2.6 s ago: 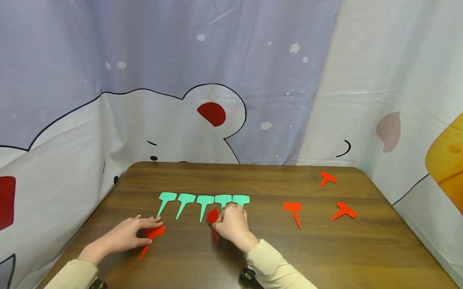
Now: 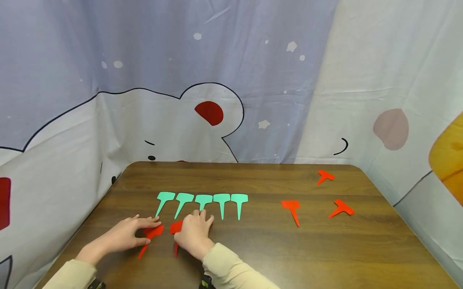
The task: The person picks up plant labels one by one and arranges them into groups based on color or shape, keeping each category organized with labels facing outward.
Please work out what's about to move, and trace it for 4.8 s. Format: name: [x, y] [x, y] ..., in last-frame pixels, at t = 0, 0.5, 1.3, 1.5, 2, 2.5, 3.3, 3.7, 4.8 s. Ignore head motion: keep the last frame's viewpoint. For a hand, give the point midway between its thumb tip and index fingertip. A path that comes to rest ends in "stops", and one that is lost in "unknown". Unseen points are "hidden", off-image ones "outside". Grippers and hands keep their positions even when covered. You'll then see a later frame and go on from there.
right hand: [183, 232] [178, 232] [180, 231] [181, 227] [192, 214] [206, 207] [234, 198] [242, 197] [276, 198]

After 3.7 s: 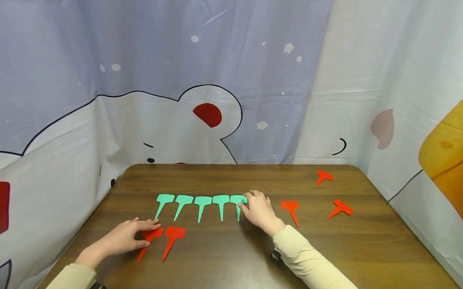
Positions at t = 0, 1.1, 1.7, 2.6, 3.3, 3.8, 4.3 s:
right hand: [241, 199] [275, 199] [291, 203] [296, 213] stops

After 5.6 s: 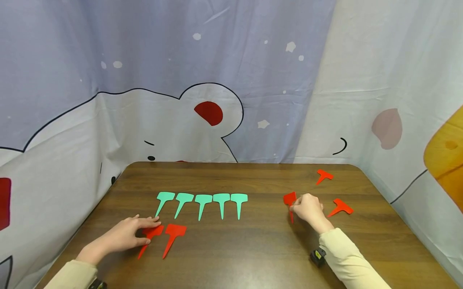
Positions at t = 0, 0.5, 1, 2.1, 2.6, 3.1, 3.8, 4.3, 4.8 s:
red T-shaped plant label: [290, 201] [281, 203] [268, 206] [239, 213] [226, 217] [214, 222] [203, 225] [200, 228] [196, 231]
right hand: [293, 209] [282, 210] [270, 212] [242, 220] [229, 225] [218, 230] [210, 232] [208, 234] [203, 236]

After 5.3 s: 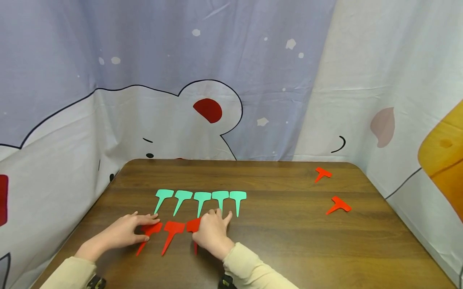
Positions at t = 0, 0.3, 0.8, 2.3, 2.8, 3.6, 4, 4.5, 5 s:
right hand: [201, 233] [201, 233] [200, 233] [245, 197] [267, 194] [297, 195] [308, 196] [330, 198] [341, 207]

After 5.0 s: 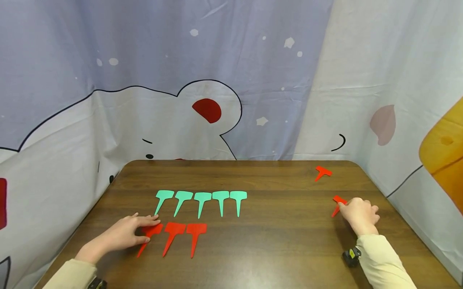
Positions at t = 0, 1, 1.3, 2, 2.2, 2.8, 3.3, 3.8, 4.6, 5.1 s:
red T-shaped plant label: [339, 203] [339, 202] [338, 201] [336, 199] [336, 198] [335, 197] [334, 196] [332, 195] [318, 194] [307, 194]
right hand: [342, 206] [342, 204] [341, 203] [340, 203] [340, 202] [338, 202] [335, 202] [331, 201] [318, 199] [307, 199]

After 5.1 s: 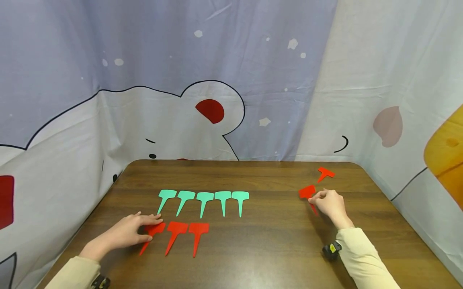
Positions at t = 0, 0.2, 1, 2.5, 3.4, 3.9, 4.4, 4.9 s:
red T-shaped plant label: [309, 195] [304, 195] [285, 201] [250, 214] [237, 221] [230, 226] [224, 228] [220, 229]
right hand: [309, 200] [304, 200] [287, 206] [254, 220] [241, 228] [236, 231] [231, 231] [229, 231]

